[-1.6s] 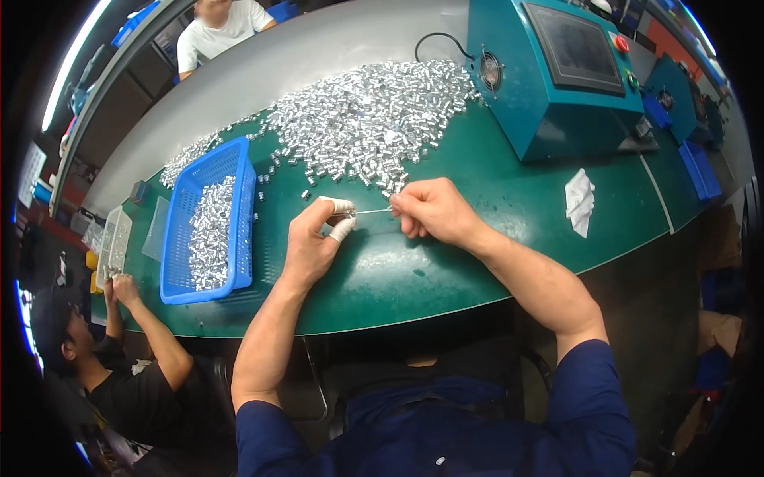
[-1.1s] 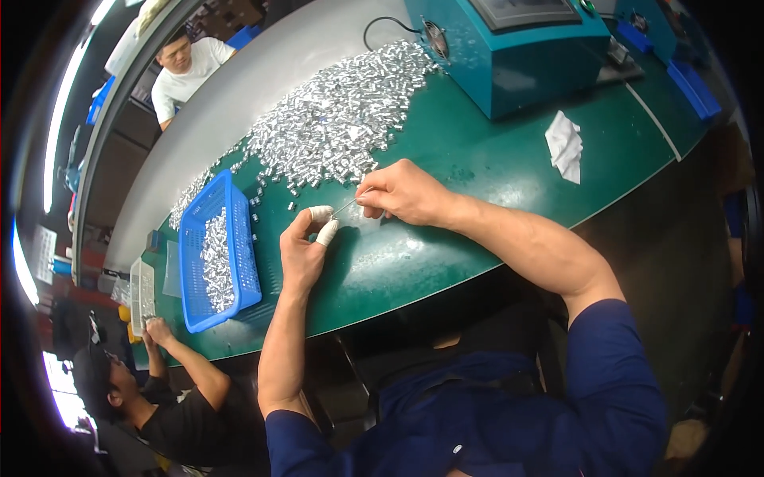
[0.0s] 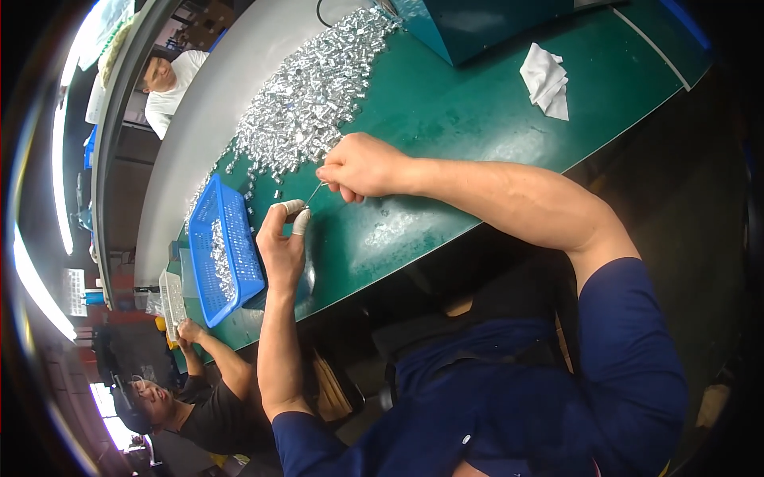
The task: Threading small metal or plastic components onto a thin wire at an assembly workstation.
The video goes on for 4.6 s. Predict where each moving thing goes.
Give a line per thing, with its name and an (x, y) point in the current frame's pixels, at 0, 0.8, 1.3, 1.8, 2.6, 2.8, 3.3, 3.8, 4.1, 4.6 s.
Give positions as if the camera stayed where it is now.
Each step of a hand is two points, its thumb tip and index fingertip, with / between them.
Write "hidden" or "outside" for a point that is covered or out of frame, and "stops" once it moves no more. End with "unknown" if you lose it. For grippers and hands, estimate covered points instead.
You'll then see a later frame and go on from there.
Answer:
thin metal wire: (315, 192) hidden hidden hidden hidden hidden hidden hidden hidden (333, 115)
small silver metal sleeve: (304, 206) (292, 238) (218, 261) (220, 261) hidden hidden hidden hidden hidden hidden
left hand: (308, 213)/(299, 206) (290, 244)/(284, 234) (203, 265)/(216, 256) (209, 263)/(221, 255) (395, 291)/(403, 235) (355, 227)/(335, 192) (423, 216)/(400, 173) (452, 277)/(453, 234) (357, 185)/(348, 174) (317, 179)/(323, 171)
right hand: (319, 173)/(338, 185) (326, 138)/(341, 159) (328, 138)/(341, 156) unknown

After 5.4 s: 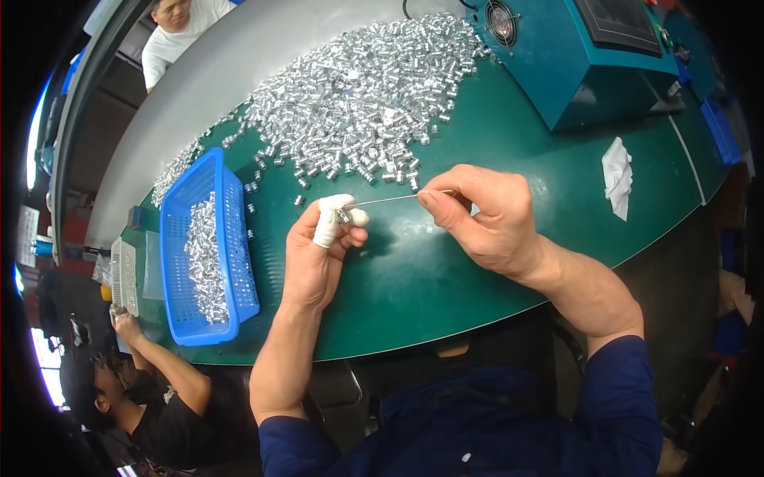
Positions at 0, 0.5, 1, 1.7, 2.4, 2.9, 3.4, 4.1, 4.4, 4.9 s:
small silver metal sleeve: (344, 215) (344, 216) (347, 218) (344, 217) (345, 214) (348, 210) (359, 209) (365, 212) (371, 212) (359, 201)
left hand: (328, 209)/(349, 199) (327, 210)/(347, 198) (334, 213)/(350, 200) (329, 212)/(347, 198) (341, 216)/(349, 198) (348, 220)/(347, 200) (358, 218)/(358, 202) (365, 218)/(368, 205) (370, 218)/(369, 203) (357, 206)/(361, 195)

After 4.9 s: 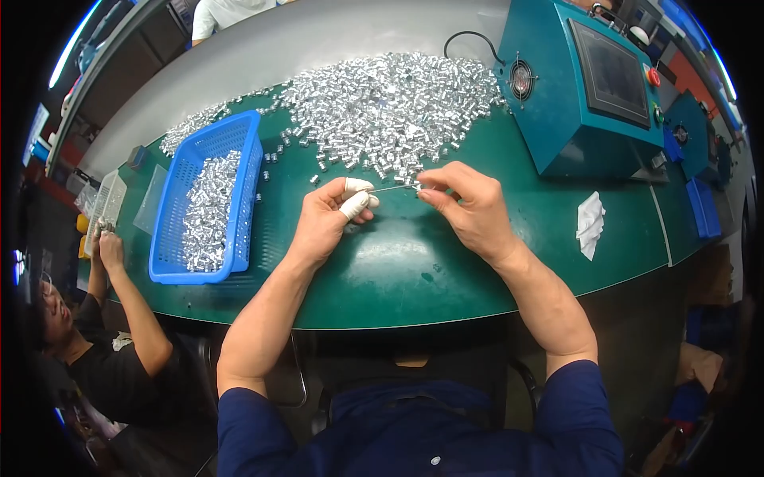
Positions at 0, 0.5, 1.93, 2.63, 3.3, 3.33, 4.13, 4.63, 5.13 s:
right hand: (425, 193)/(426, 177) (421, 204)/(422, 188) (420, 211)/(418, 191) (417, 208)/(413, 193) (416, 198)/(416, 196) (416, 200)/(416, 199) (414, 208)/(414, 195) (419, 195)/(414, 199) (411, 205)/(412, 196)

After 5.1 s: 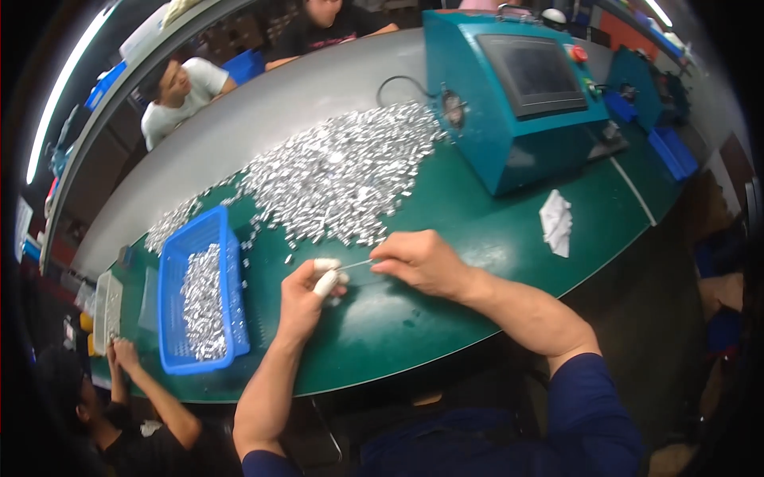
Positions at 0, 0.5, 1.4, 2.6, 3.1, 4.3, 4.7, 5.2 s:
left hand: (338, 275)/(339, 265) (336, 277)/(333, 267) (336, 277)/(334, 269) (332, 275)/(321, 263) (337, 276)/(323, 265) (335, 278)/(328, 267) (344, 283)/(336, 272) (346, 282)/(338, 274)
right hand: (378, 263)/(377, 254) (377, 258)/(371, 255) (375, 261)/(367, 254) (386, 262)/(389, 265) (384, 265)/(386, 268) (383, 266)/(386, 266) (381, 266)/(382, 270) (380, 263)/(373, 254)

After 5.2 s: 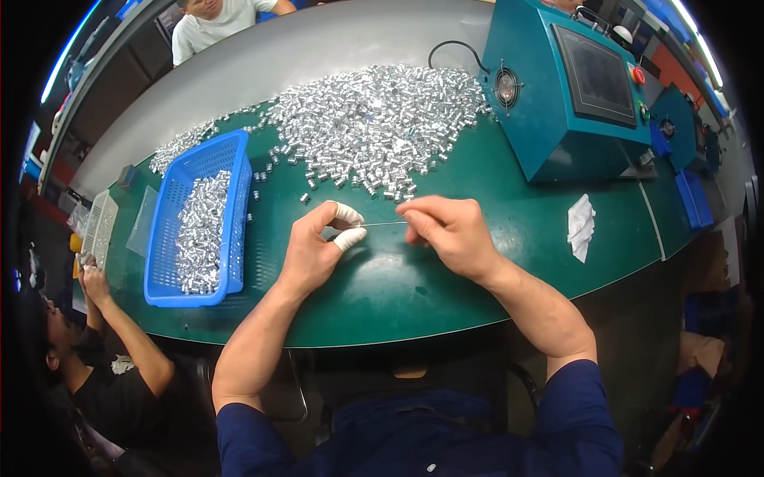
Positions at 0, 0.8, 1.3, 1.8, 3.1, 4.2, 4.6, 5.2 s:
right hand: (407, 220)/(400, 208) (405, 232)/(403, 226) (407, 225)/(399, 214) (407, 221)/(407, 221) (411, 211)/(397, 214) (406, 217)/(403, 230) (406, 214)/(399, 216) (405, 214)/(403, 216)

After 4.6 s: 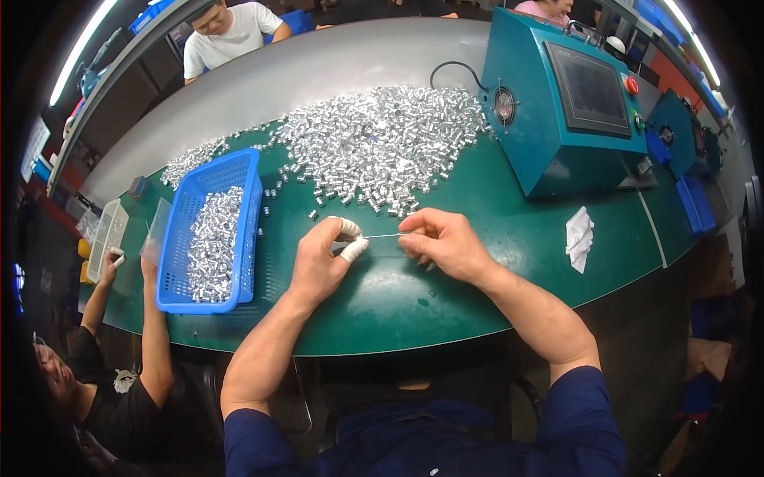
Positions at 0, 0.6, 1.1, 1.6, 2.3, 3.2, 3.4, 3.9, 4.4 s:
thin metal wire: (383, 236) (385, 240) (383, 236) (382, 233) (382, 237) (402, 235) (398, 236) (398, 231) (392, 236)
small silver metal sleeve: (359, 237) (361, 240) (359, 237) (359, 237) (359, 237) (377, 241) (371, 241) stops
left hand: (364, 245)/(355, 236) (365, 247)/(355, 237) (363, 245)/(353, 236) (363, 246)/(354, 237) (362, 245)/(353, 236) (383, 248)/(374, 240) (376, 245)/(365, 237) stops
right hand: (407, 231)/(401, 233) (407, 231)/(405, 232) (403, 237)/(401, 234) (407, 235)/(403, 226) (405, 232)/(403, 243) (422, 222)/(425, 242) (416, 225)/(419, 245) (419, 220)/(420, 235) (418, 234)/(416, 228)

